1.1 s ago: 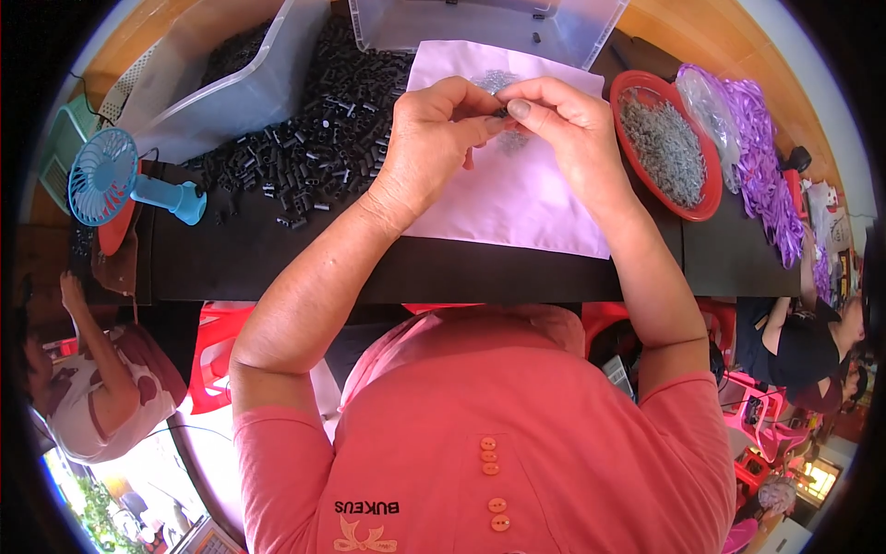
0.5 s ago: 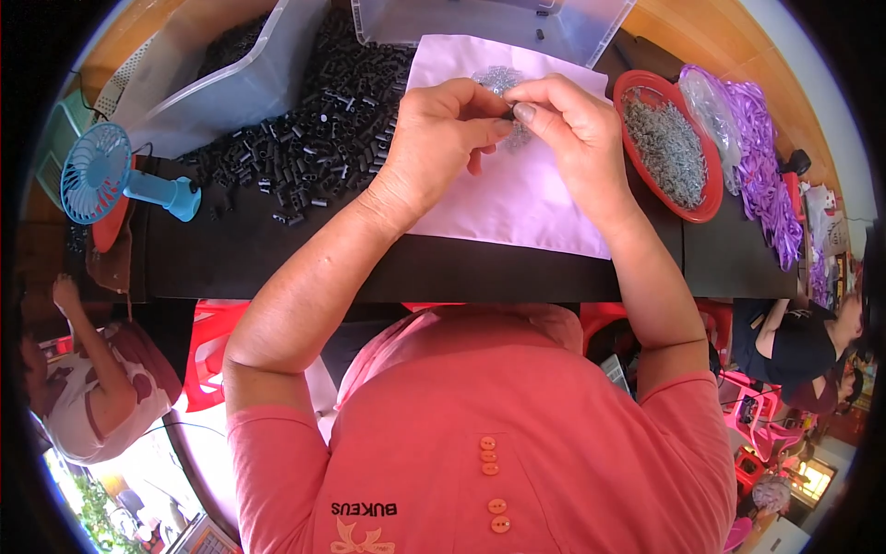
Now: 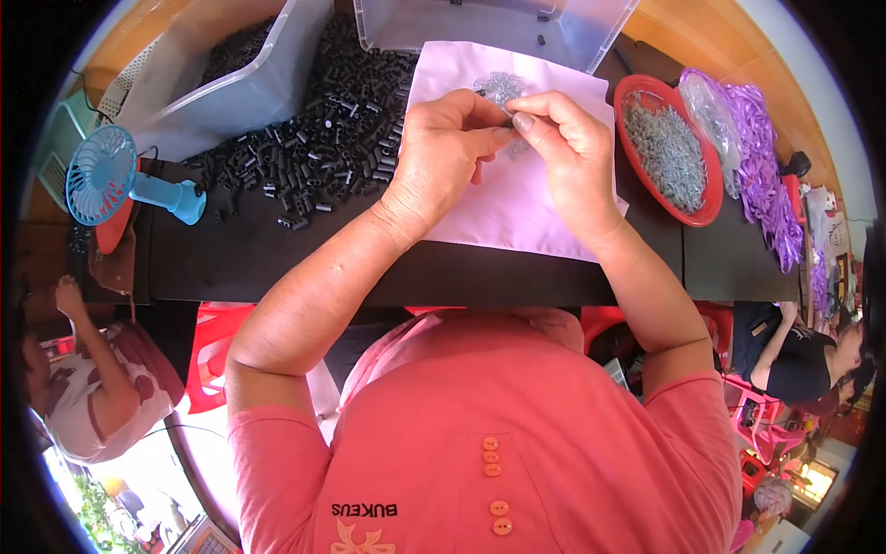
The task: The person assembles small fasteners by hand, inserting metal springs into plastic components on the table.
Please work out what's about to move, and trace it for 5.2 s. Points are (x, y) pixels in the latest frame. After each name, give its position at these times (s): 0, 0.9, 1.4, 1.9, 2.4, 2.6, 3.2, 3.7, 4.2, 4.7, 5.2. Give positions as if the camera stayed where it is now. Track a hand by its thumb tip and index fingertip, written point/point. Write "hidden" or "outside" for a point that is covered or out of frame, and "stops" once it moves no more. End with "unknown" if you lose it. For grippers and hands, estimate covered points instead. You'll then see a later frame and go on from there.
black plastic cord-lock component: (508, 122) (514, 124) (511, 125) (502, 109) (526, 130) (533, 132) hidden hidden hidden hidden hidden
left hand: (506, 133)/(505, 127) (508, 132)/(512, 126) (511, 135)/(510, 127) (496, 119)/(497, 117) (500, 102)/(512, 122) (512, 111)/(519, 133) (267, 16)/(259, 1) (456, 107)/(460, 101) (476, 127)/(471, 117) (511, 92)/(501, 103) (442, 92)/(441, 82)
right hand: (520, 119)/(519, 113) (527, 117)/(516, 108) (527, 116)/(526, 112) (501, 141)/(507, 106) (510, 140)/(531, 119) (513, 144)/(536, 127) (553, 92)/(567, 75) (524, 118)/(533, 118) (533, 111)/(540, 105) (535, 101)/(531, 92) (551, 89)/(543, 82)

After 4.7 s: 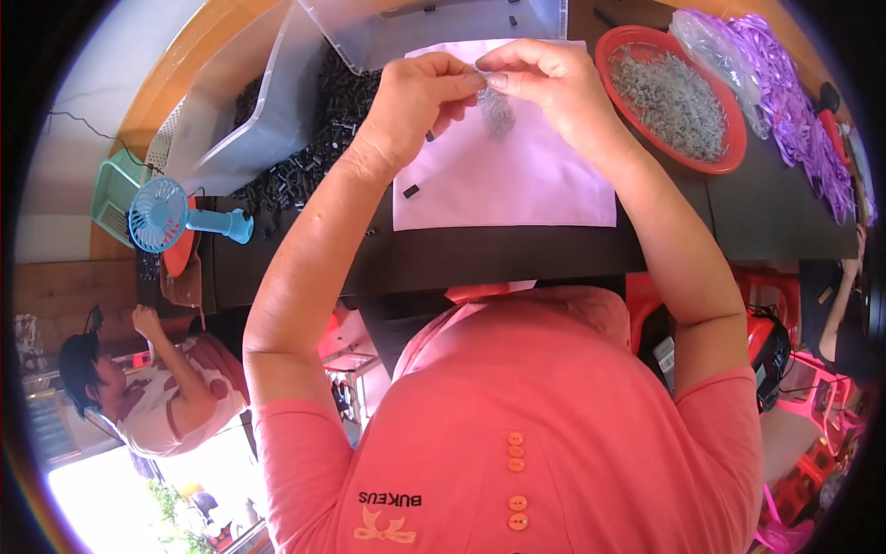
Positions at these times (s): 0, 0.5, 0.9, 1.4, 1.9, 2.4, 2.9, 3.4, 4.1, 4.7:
black plastic cord-lock component: (441, 98) (441, 98) (450, 98) (463, 100) (476, 101) (478, 113) (472, 116) (526, 153) hidden hidden
left hand: (476, 79)/(473, 92) (428, 95)/(426, 87) (446, 97)/(434, 91) (439, 99)/(427, 89) (470, 112)/(476, 104) (477, 121)/(480, 116) (469, 119)/(476, 114) (520, 162)/(521, 155) (535, 200)/(548, 193) (538, 200)/(550, 194)
right hand: (495, 81)/(489, 74) (503, 65)/(494, 61) (498, 76)/(493, 73) (497, 73)/(493, 71) (495, 82)/(491, 82) (485, 107)/(484, 102) (482, 113)/(471, 106) (508, 108)/(493, 100) (396, 105)/(377, 98) (385, 135)/(368, 128)

